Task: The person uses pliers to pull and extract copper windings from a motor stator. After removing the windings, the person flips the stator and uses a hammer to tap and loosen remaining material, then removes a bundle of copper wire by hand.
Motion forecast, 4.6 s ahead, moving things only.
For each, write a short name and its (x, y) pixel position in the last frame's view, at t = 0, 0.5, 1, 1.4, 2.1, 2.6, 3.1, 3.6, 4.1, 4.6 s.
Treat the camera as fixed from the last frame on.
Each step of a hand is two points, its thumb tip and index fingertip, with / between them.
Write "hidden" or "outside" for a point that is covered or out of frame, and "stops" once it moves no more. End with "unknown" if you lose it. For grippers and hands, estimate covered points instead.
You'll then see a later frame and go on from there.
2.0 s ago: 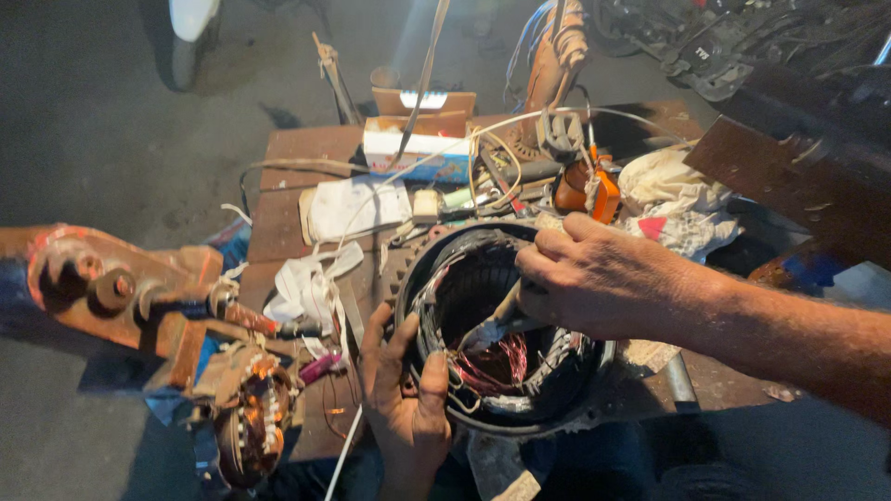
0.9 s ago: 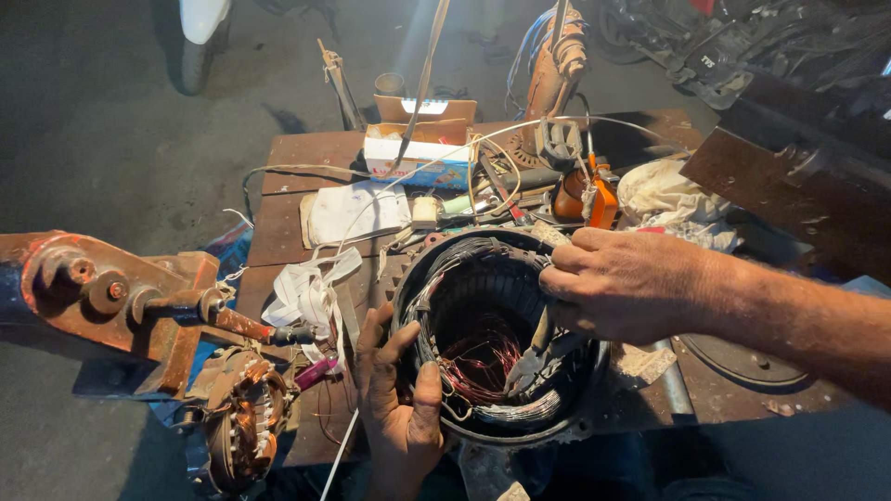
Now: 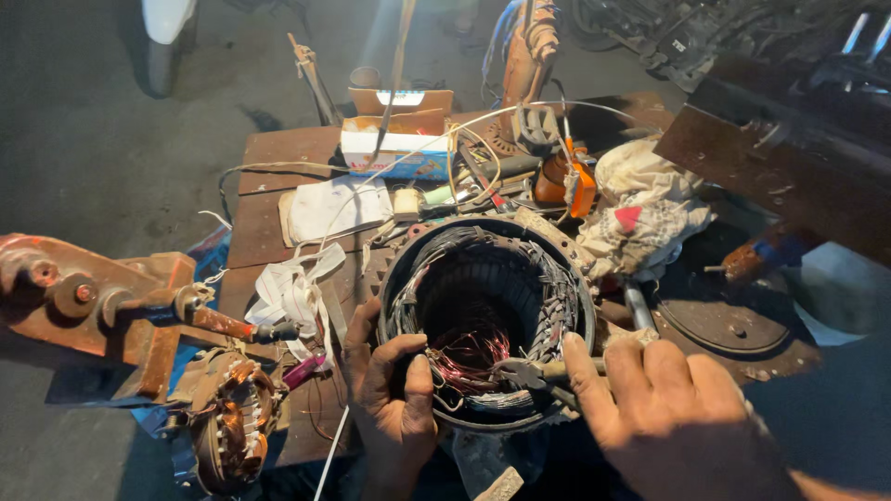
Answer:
metal pliers: (546, 374) (548, 358) (545, 333) (541, 354) (541, 366) (537, 344) (527, 381) (551, 313) (481, 335) (486, 342)
right hand: (618, 383)/(585, 334) (601, 339)/(607, 322) (614, 320)/(606, 283) (610, 348)/(603, 326) (598, 388)/(600, 376) (622, 364)/(585, 320) (594, 413)/(595, 393) (641, 332)/(606, 302) (539, 307)/(496, 293) (541, 330)/(535, 318)

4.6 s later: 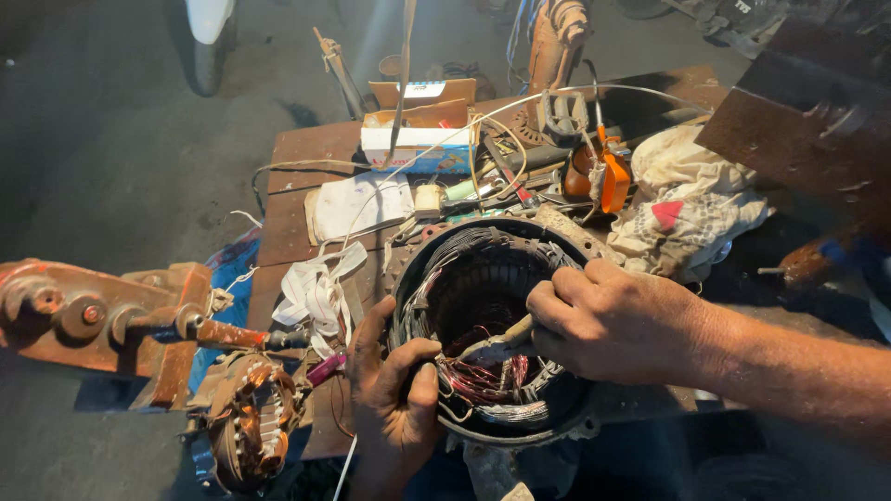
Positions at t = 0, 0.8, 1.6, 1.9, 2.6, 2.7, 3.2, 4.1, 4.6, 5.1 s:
metal pliers: (507, 344) (503, 329) (509, 328) (492, 340) (500, 347) (485, 342) (516, 322) (490, 345) (493, 346) (507, 331)
bundle of copper wire: (484, 370) (487, 369) (488, 372) (488, 372) (486, 380) (484, 376) (486, 376) (486, 376) (484, 378) (503, 375)
left hand: (434, 370)/(434, 350) (429, 372)/(436, 350) (430, 375)/(412, 327) (427, 378)/(409, 332) (429, 375)/(415, 330) (425, 374)/(414, 331) (440, 409)/(455, 357) (426, 397)/(438, 376) (429, 396)/(438, 382) (441, 385)/(444, 359)
right hand: (565, 333)/(559, 320) (537, 336)/(514, 323) (560, 299)/(529, 265) (543, 332)/(523, 304) (551, 346)/(554, 325) (520, 337)/(523, 317) (591, 327)/(556, 293) (542, 347)/(526, 314) (547, 333)/(562, 319) (625, 333)/(611, 294)

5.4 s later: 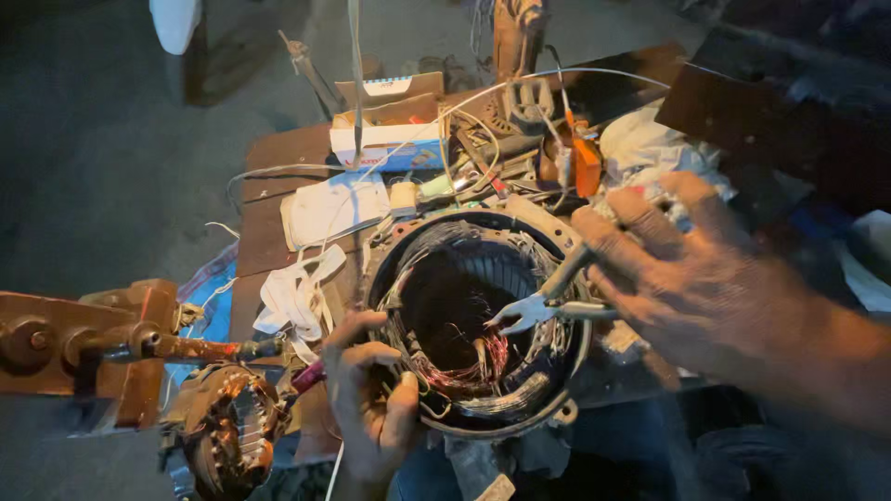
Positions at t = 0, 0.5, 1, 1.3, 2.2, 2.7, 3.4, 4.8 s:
metal pliers: (548, 302) (627, 225) (670, 254) (667, 274) (492, 282) (452, 282) (449, 279) (450, 270)
round motor stator housing: (479, 323) (478, 324) (479, 307) (477, 300) (467, 298) (463, 297) (463, 295) (466, 289)
bundle of copper wire: (468, 360) (468, 360) (468, 360) (468, 360) (468, 360) (468, 360) (440, 325) (440, 311)
left hand: (406, 379)/(392, 358) (403, 370)/(359, 309) (380, 307)/(368, 244) (380, 280)/(388, 233) (421, 360)/(366, 315) (411, 354)/(362, 314) (396, 344)/(368, 307) (398, 341)/(374, 301)
right hand: (653, 346)/(602, 266) (602, 250)/(592, 225) (615, 299)/(604, 291) (613, 323)/(603, 313) (561, 292)/(537, 271) (498, 290)/(486, 269) (501, 273)/(507, 255) (505, 261)/(489, 230)

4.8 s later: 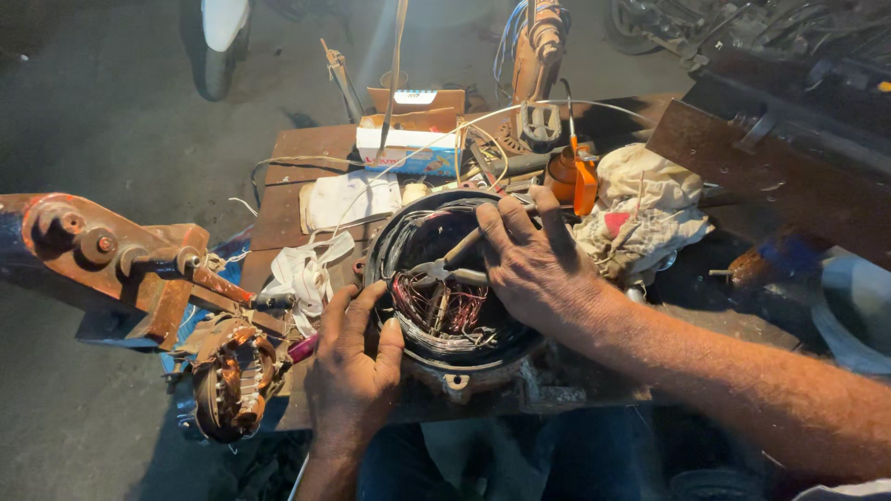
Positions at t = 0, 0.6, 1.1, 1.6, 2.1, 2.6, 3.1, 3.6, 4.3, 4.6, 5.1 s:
metal pliers: (451, 266) (441, 262) (517, 289) (476, 247) (463, 259) (453, 262) (500, 275) (504, 232) (456, 263) stops
left hand: (395, 325)/(377, 286) (393, 315)/(377, 275) (395, 307)/(383, 270) (398, 308)/(382, 271) (401, 312)/(386, 275) (403, 312)/(386, 276) (399, 303)/(385, 267) (398, 309)/(384, 271) (401, 318)/(397, 292) (402, 320)/(397, 295) (399, 315)/(394, 289)
right hand: (503, 263)/(491, 234) (485, 264)/(499, 254) (558, 285)/(566, 270) (532, 247)/(524, 218) (516, 257)/(523, 238) (498, 258)/(504, 246) (530, 282)/(544, 265) (560, 243)/(540, 221) (511, 271)/(512, 255) (506, 274)/(503, 253) (502, 261)/(514, 248)

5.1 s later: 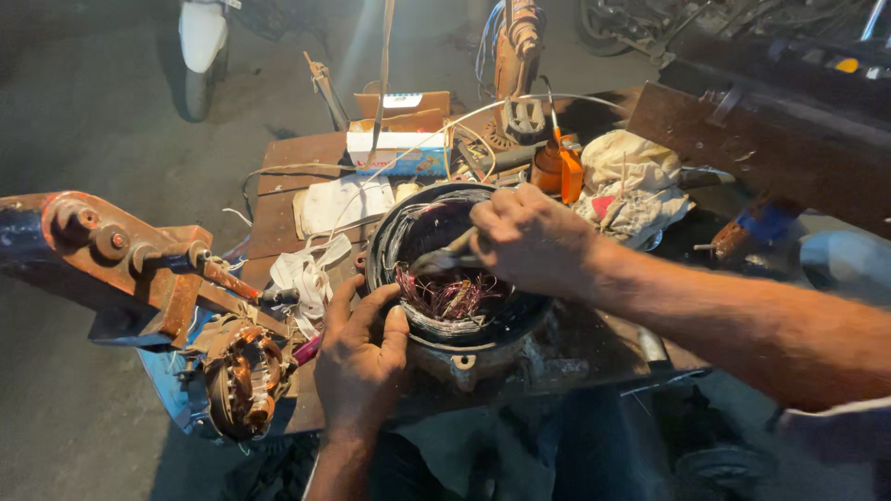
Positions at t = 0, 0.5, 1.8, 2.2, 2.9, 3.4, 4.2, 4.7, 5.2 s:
metal pliers: (448, 257) (455, 237) (436, 254) (489, 267) (431, 254) (476, 258) (429, 250) (428, 254) (547, 198)
right hand: (498, 252)/(508, 239) (503, 222)/(491, 196) (476, 243)/(461, 206) (515, 258)/(527, 239) (472, 243)/(447, 210) (513, 252)/(520, 237) (460, 240)/(442, 210) (469, 251)/(465, 224) (617, 192)/(610, 183)

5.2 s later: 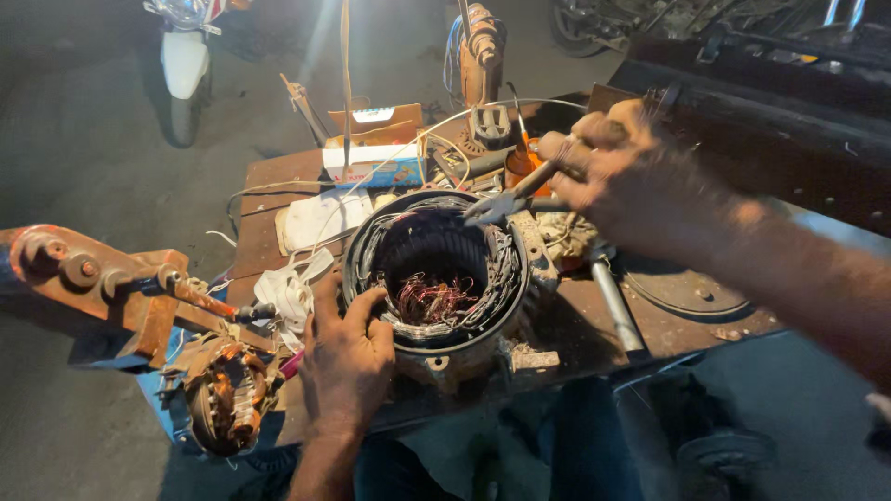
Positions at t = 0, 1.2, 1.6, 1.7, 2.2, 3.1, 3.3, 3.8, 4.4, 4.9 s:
metal pliers: (518, 200) (464, 264) (499, 233) (511, 251) (514, 252) (496, 260) (498, 255) (493, 243) stops
bundle of copper wire: (432, 299) (443, 307) (442, 311) (448, 312) (439, 301) (458, 300) (463, 305) (443, 295) (435, 308) (429, 319)
left hand: (378, 323)/(380, 293) (381, 329)/(377, 297) (426, 340)/(413, 293) (446, 345)/(438, 288) (411, 274)/(405, 256) (449, 324)/(434, 262) (453, 310)/(431, 255) (419, 285)/(441, 251) (461, 301)/(459, 305) (458, 292)/(477, 267)
right hand: (584, 190)/(577, 182) (506, 255)/(507, 243) (523, 256)/(516, 237) (523, 278)/(515, 260) (532, 293)/(517, 269) (535, 291)/(508, 263) (543, 289)/(517, 258) (527, 280)/(506, 249) (515, 270)/(504, 251) (518, 276)/(508, 248)

